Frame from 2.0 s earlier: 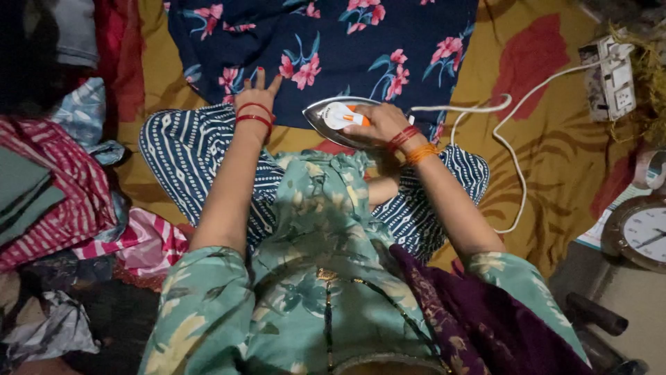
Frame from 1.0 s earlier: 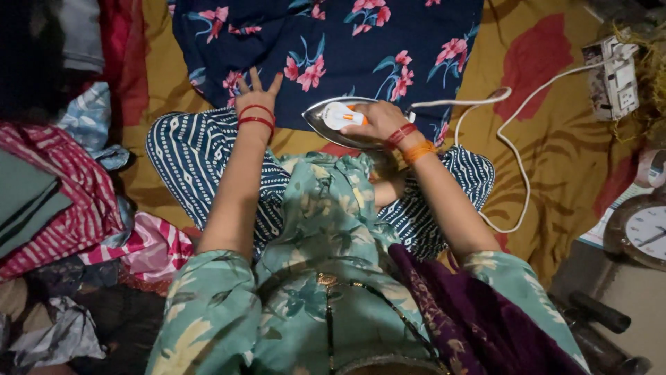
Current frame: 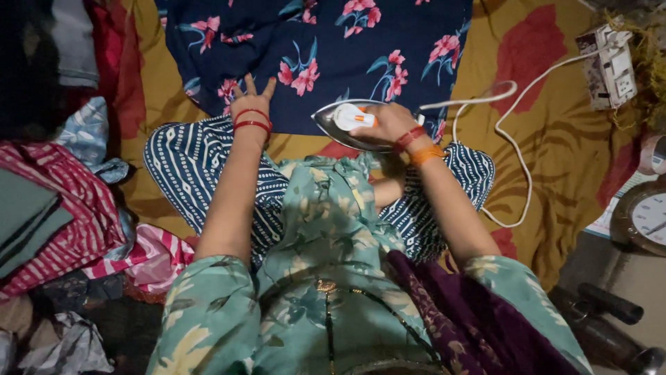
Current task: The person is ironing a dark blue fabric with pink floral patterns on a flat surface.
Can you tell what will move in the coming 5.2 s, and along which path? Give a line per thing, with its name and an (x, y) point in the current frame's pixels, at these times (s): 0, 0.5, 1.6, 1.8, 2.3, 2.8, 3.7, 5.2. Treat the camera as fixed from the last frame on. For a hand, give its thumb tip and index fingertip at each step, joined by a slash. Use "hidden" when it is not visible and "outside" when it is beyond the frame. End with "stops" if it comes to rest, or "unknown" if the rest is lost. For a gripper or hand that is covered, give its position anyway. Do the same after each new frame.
orange and white corded iron: (357, 123) (331, 118) (362, 113) (368, 119) (392, 122) (377, 120) (380, 119) (423, 96)
left hand: (257, 104)/(272, 77) (258, 105)/(273, 77) (302, 123)/(299, 78) (300, 125)/(296, 78) (302, 126)/(299, 79) (300, 125)/(296, 78) (301, 128)/(297, 78) (303, 131)/(297, 80)
right hand: (353, 134)/(362, 111) (319, 133)/(330, 113) (353, 123)/(366, 109) (361, 130)/(369, 110) (388, 133)/(399, 119) (369, 133)/(376, 113) (371, 130)/(383, 115) (421, 79)/(437, 90)

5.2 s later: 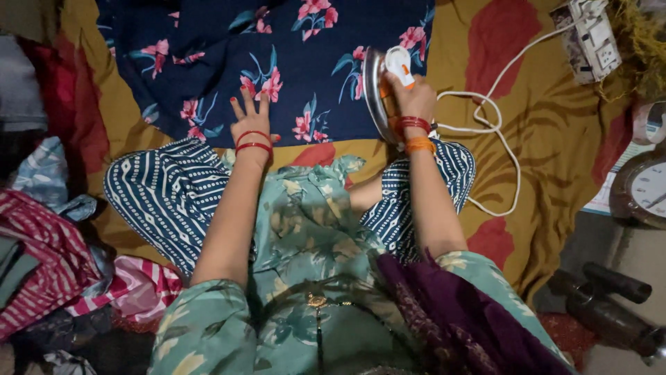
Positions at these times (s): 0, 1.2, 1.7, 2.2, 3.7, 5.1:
orange and white corded iron: (393, 92) (404, 67) (409, 92) (416, 69) (365, 97) (327, 92)
right hand: (388, 75)/(407, 84) (404, 38)/(417, 54) (411, 71)/(425, 89) (418, 44)/(432, 64) (359, 88)/(380, 92) (316, 85)/(337, 79)

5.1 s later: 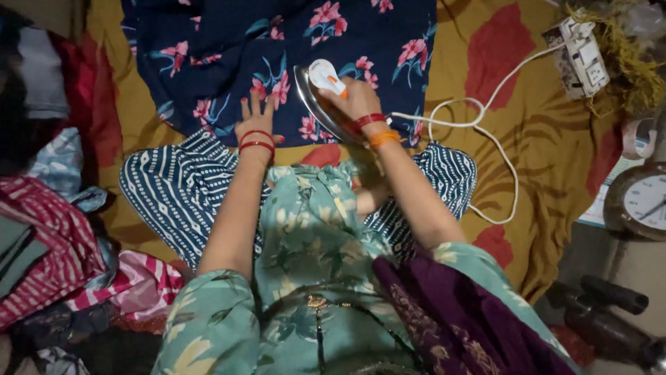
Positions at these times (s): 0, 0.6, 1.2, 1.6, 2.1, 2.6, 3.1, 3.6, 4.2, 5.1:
orange and white corded iron: (331, 99) (355, 133) (328, 129) (318, 134) (306, 134) (294, 132) (285, 130) (288, 134) (288, 116) (312, 107)
left hand: (281, 143)/(272, 95) (259, 143)/(234, 91) (246, 147)/(236, 96) (248, 147)/(237, 96) (246, 147)/(237, 96) (247, 146)/(236, 97) (247, 116)/(242, 86) (255, 127)/(244, 93) (252, 109)/(253, 83) (277, 116)/(263, 86)
right hand: (321, 92)/(340, 88) (348, 147)/(359, 130) (317, 137)/(329, 118) (306, 142)/(321, 125) (293, 143)/(311, 127) (279, 136)/(296, 116) (270, 129)/(291, 117) (274, 132)/(299, 122) (279, 108)/(299, 103) (309, 97)/(329, 102)

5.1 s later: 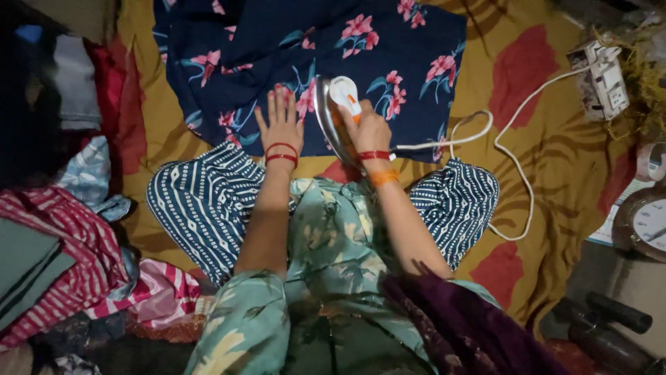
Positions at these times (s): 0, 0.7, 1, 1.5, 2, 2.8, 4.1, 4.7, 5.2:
orange and white corded iron: (342, 117) (364, 96) (375, 107) (386, 89) (405, 108) (428, 113) (448, 91) (445, 110) (447, 89)
left hand: (302, 122)/(290, 91) (325, 121)/(316, 90) (332, 116)/(321, 84) (337, 110)/(314, 80) (339, 110)/(317, 79) (340, 111)/(320, 78) stops
right hand: (341, 107)/(359, 112) (365, 85)/(384, 95) (377, 95)/(393, 102) (388, 74)/(405, 77) (407, 96)/(421, 109) (431, 97)/(444, 107) (455, 74)/(468, 92) (451, 93)/(460, 99) (456, 66)/(465, 78)

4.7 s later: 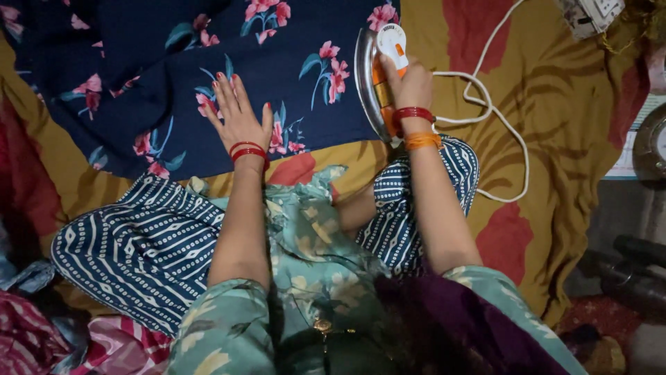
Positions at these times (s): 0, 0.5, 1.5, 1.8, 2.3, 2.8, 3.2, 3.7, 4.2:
orange and white corded iron: (386, 77) (385, 51) (367, 66) (372, 98) (391, 82) outside (487, 6) (489, 38) (490, 36)
left hand: (267, 107)/(232, 76) (269, 105)/(234, 74) (255, 116)/(227, 86) (262, 120)/(235, 91) (321, 111)/(307, 75) (321, 108)/(307, 71) (323, 110)/(310, 74) (332, 116)/(319, 81) (306, 149)/(287, 110)
right hand: (383, 56)/(399, 60) (382, 22)/(400, 33) (361, 44)/(378, 42) (366, 90)/(381, 83) (390, 89)/(402, 71) outside outside/(509, 0) (469, 56)/(488, 55) (443, 71)/(458, 72)

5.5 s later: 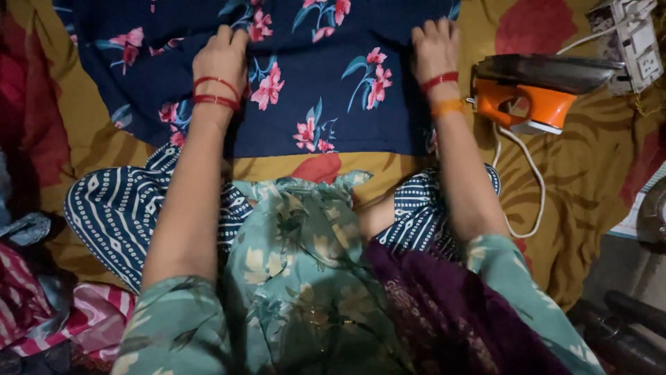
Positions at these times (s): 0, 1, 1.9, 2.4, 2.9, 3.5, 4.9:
orange and white corded iron: (536, 92) (536, 92) (532, 65) (432, 43) (360, 31) (334, 3) outside
dark blue fabric with pink flowers: (276, 60) (273, 49) (253, 42) stops
left hand: (239, 52)/(242, 40) (262, 137)/(267, 116) (324, 93)/(311, 55) (321, 94)/(305, 57) (320, 94)/(304, 57) (297, 55)/outside (297, 55)/outside
right hand: (416, 47)/(416, 39) (467, 119)/(468, 111) (511, 82)/(538, 73) (428, 53)/(432, 49) (354, 26)/(372, 28) outside outside

